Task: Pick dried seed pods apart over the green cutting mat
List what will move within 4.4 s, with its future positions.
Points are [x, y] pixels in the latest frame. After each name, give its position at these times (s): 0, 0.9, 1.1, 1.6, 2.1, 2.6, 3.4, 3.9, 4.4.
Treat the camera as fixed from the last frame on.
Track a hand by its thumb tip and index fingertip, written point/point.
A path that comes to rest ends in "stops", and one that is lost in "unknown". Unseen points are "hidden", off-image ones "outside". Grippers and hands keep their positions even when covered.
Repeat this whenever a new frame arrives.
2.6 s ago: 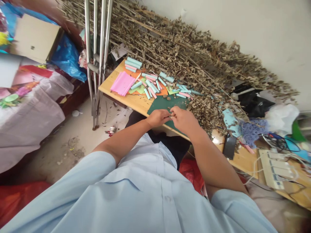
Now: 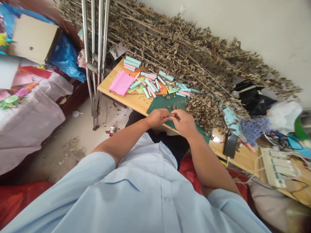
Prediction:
right hand: [173, 117]/[170, 114] [173, 119]/[169, 119] [173, 119]/[169, 119] [174, 117]/[174, 117] [178, 114]/[178, 114] [169, 118]/[171, 114] [169, 116]/[171, 117] [171, 115]/[173, 115] [169, 118]/[169, 112]

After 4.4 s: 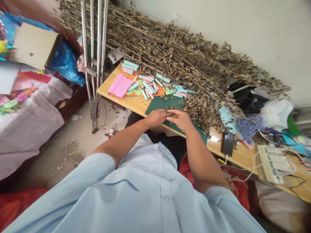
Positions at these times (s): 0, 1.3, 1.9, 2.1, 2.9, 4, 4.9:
right hand: [167, 119]/[166, 112] [173, 117]/[169, 114] [170, 116]/[168, 111] [169, 115]/[167, 113] [174, 118]/[173, 113] [169, 121]/[167, 120] [167, 117]/[166, 116]

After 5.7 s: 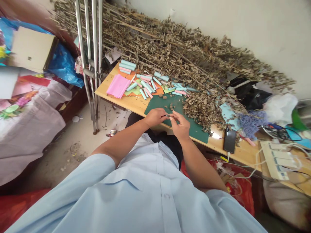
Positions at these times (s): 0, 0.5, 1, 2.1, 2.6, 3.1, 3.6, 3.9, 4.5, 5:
right hand: [171, 118]/[172, 111] [171, 120]/[165, 113] [173, 119]/[169, 112] [174, 106]/[173, 106] [175, 110]/[174, 109] [170, 116]/[169, 115] [170, 119]/[166, 117] [169, 119]/[165, 117] [170, 118]/[171, 113] [170, 117]/[168, 112]

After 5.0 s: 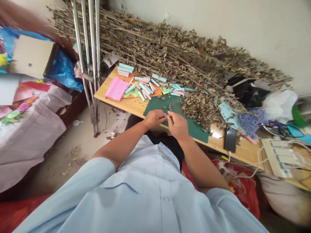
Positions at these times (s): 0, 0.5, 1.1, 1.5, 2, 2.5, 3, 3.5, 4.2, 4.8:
right hand: [169, 118]/[167, 113] [168, 117]/[165, 115] [170, 118]/[169, 111] [168, 118]/[165, 113] [173, 117]/[173, 111] [169, 118]/[168, 112] [173, 113]/[169, 108] [167, 108]/[164, 103] [170, 118]/[166, 119] [170, 117]/[167, 118]

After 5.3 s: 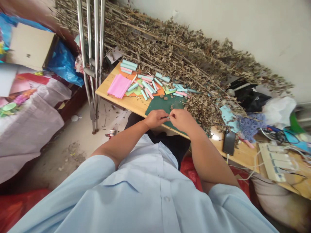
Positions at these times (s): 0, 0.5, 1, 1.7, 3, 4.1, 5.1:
right hand: [172, 117]/[170, 119] [171, 116]/[169, 116] [172, 118]/[169, 117] [172, 118]/[170, 115] [173, 116]/[170, 110] [170, 117]/[169, 119] [171, 119]/[166, 120]

